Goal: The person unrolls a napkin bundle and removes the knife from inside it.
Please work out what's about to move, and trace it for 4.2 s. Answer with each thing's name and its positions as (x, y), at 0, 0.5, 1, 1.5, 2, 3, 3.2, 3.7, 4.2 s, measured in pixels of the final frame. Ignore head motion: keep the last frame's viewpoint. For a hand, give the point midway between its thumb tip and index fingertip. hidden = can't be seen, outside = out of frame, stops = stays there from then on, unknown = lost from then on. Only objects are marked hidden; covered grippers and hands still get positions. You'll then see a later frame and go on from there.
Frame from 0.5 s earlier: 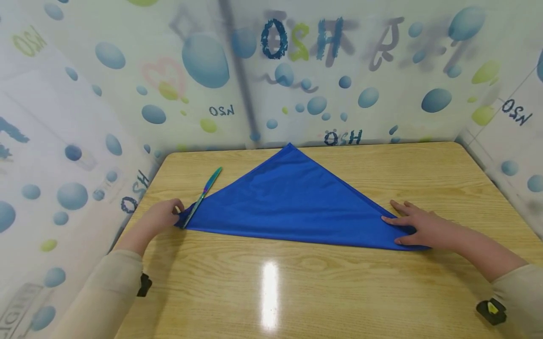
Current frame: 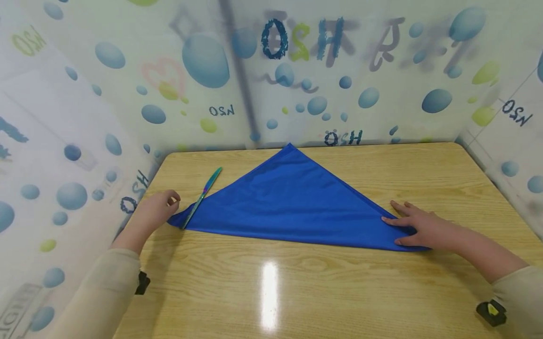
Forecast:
left hand: (175, 203) (193, 195) (198, 192) (195, 198) (195, 200) (198, 202) (198, 202) (199, 198) (198, 193)

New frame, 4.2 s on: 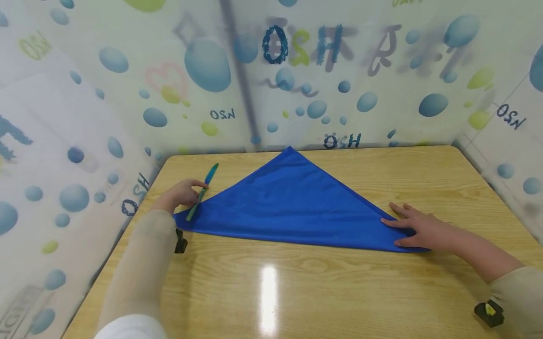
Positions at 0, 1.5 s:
iridescent table knife: (203, 191) (206, 177)
left hand: (198, 195) (202, 179)

